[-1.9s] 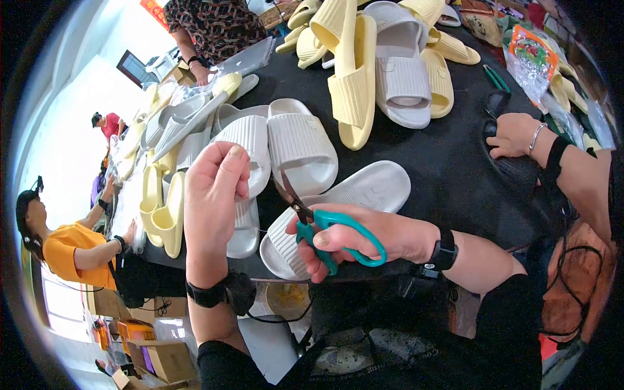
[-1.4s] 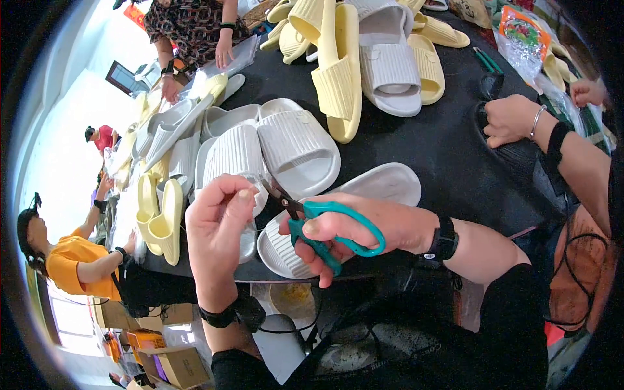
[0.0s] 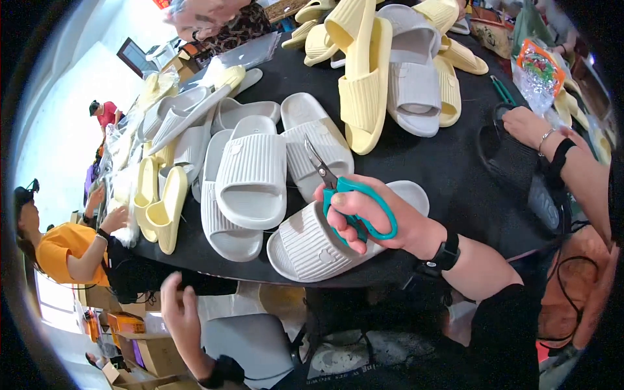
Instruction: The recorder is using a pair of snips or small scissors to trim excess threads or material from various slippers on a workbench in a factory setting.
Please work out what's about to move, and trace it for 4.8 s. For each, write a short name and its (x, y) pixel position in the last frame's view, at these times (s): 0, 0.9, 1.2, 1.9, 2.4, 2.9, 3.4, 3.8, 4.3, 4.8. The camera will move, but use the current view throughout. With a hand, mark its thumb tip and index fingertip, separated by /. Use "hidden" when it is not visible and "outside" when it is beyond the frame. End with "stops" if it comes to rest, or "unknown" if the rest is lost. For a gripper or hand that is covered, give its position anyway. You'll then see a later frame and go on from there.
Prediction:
teal-handled scissors: (340, 191) (350, 173) (347, 180) (323, 228) (321, 228) (318, 230) (337, 188) (362, 230) (327, 235) (337, 224)
grey ribbed slipper: (316, 146) (306, 121) (222, 67) (146, 229) (156, 224) (172, 198) (184, 202) (233, 223) (248, 229) (266, 234)
grey ribbed slipper: (252, 173) (252, 173) (226, 146) (235, 198) (255, 206) (260, 216) (282, 236) (309, 271) (300, 299) (313, 307)
left hand: (191, 294)/(180, 278) (281, 135)/(271, 122) (206, 96)/(202, 96) (173, 298)/(157, 247) (207, 291)/(173, 248) (208, 267)/(191, 237) (213, 279)/(204, 239) (265, 303)/(247, 258) (280, 309)/(263, 266) (296, 316)/(284, 275)
right hand: (335, 197)/(320, 203) (341, 180)/(324, 180) (340, 193)/(324, 186) (324, 247)/(313, 209) (321, 246)/(313, 206) (317, 242)/(307, 213) (326, 205)/(326, 163) (354, 258)/(341, 200) (327, 255)/(315, 215) (330, 248)/(317, 206)

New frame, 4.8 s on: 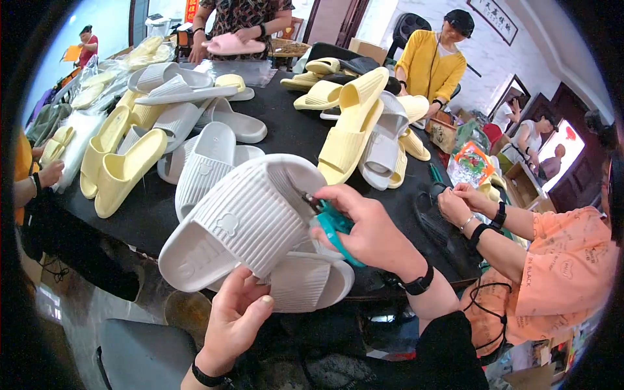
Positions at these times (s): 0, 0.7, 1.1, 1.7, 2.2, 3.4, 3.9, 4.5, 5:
teal-handled scissors: (329, 216) (318, 191) (369, 170) (405, 157) (369, 147) (318, 231) (346, 194) (374, 175) (369, 181)
grey ribbed slipper: (244, 219) (293, 224) (383, 194) (344, 177) (302, 178) (279, 165) (331, 150) (355, 158) (385, 148)
grey ribbed slipper: (302, 283) (298, 308) (270, 310) (217, 191) (195, 209) (207, 227) (260, 200) (290, 209) (321, 218)
grey ribbed slipper: (300, 246) (300, 246) (300, 246) (300, 246) (300, 246) (300, 246) (324, 226) (366, 222) (436, 210)
left hand: (268, 302)/(260, 259) (245, 302)/(232, 268) (182, 301)/(197, 272) (219, 255)/(242, 251) (191, 235)/(163, 186) (202, 199)/(192, 175) (258, 177)/(249, 173) (284, 183)/(267, 165) (314, 195)/(299, 182)
right hand: (317, 236)/(316, 199) (304, 206)/(310, 182) (360, 178)/(353, 162) (394, 164)/(390, 149) (360, 154)/(356, 141) (308, 244)/(317, 215) (343, 203)/(352, 177) (369, 178)/(383, 157) (356, 191)/(368, 161)

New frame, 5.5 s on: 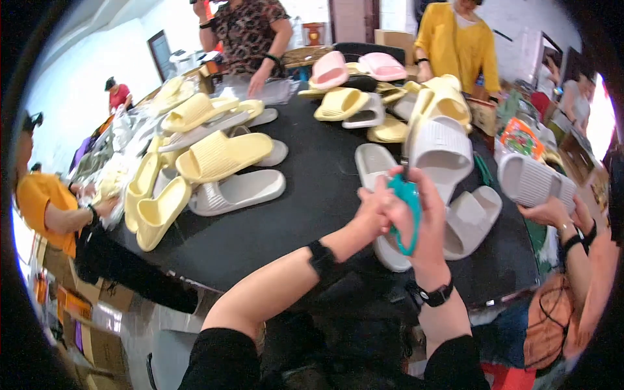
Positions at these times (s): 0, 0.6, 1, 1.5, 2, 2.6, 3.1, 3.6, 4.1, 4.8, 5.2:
teal-handled scissors: (405, 195) (401, 199) (373, 208) (348, 217) (353, 206) (345, 223) (356, 214) (359, 213) (352, 217) stops
grey ribbed slipper: (441, 156) (447, 161) (433, 187) stops
grey ribbed slipper: (380, 190) (394, 169) (366, 172) stops
grey ribbed slipper: hidden (177, 138) (177, 138) (177, 138) (177, 138) (217, 127) (290, 128) (323, 124) (323, 124) (323, 124) (305, 110)
grey ribbed slipper: hidden hidden hidden hidden hidden hidden (243, 123) (284, 122) (284, 122) (286, 124) (240, 119)
yellow ribbed slipper: (223, 156) (223, 156) (223, 156) (223, 156) (223, 156) (223, 156) (323, 114) (372, 116) stops
yellow ribbed slipper: hidden hidden hidden hidden hidden hidden (316, 166) (315, 149) stops
left hand: (387, 194)/(390, 186) (410, 190)/(400, 183) (296, 158)/(300, 146) (90, 175)/(102, 76) (88, 158)/(103, 111) (198, 138)/(192, 139) (289, 146)/(293, 141) (255, 166)/(249, 155) (242, 167)/(243, 164) (280, 156)/(286, 152) (256, 108)/(251, 111)
right hand: (379, 203)/(387, 171) (391, 198)/(386, 181) (362, 206)/(357, 196) (338, 224)/(335, 216) (345, 212)/(342, 206) (336, 230)/(332, 222) (346, 218)/(341, 210) (355, 222)/(343, 210) (343, 228)/(334, 216) stops

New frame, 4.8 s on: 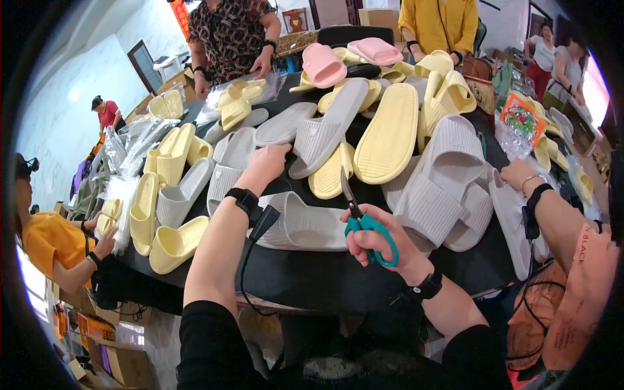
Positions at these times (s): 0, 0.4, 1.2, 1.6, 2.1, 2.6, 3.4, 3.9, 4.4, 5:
teal-handled scissors: (363, 224) (362, 222) (353, 228) (374, 218) (372, 217) (371, 216) (298, 295) (290, 287) (297, 283) (300, 283)
grey ribbed slipper: (302, 223) (302, 223) (302, 223) (352, 251) (359, 245) stops
grey ribbed slipper: (327, 130) (304, 115) (255, 166) (338, 192) (261, 137) (272, 217) stops
grey ribbed slipper: (285, 125) (238, 126) (229, 134) (317, 142) (242, 100) (223, 248) stops
grey ribbed slipper: (229, 168) (229, 168) (220, 216) (295, 223) (311, 176) stops
left hand: (283, 157)/(288, 152) (253, 113)/(248, 116) (214, 171)/(220, 172) (280, 163)/(286, 171) (177, 104)/(185, 113) (283, 223)/(282, 231) (248, 274)/(246, 273) (250, 274)/(248, 273) (251, 305)/(250, 303) (235, 336)/(234, 335)
right hand: (355, 235)/(345, 220) (354, 232)/(344, 219) (352, 237)/(342, 223) (370, 230)/(357, 210) (363, 228)/(356, 211) (362, 226)/(354, 212) (293, 311)/(286, 296) (281, 300)/(281, 292) (292, 296)/(286, 287) (297, 297)/(287, 285)

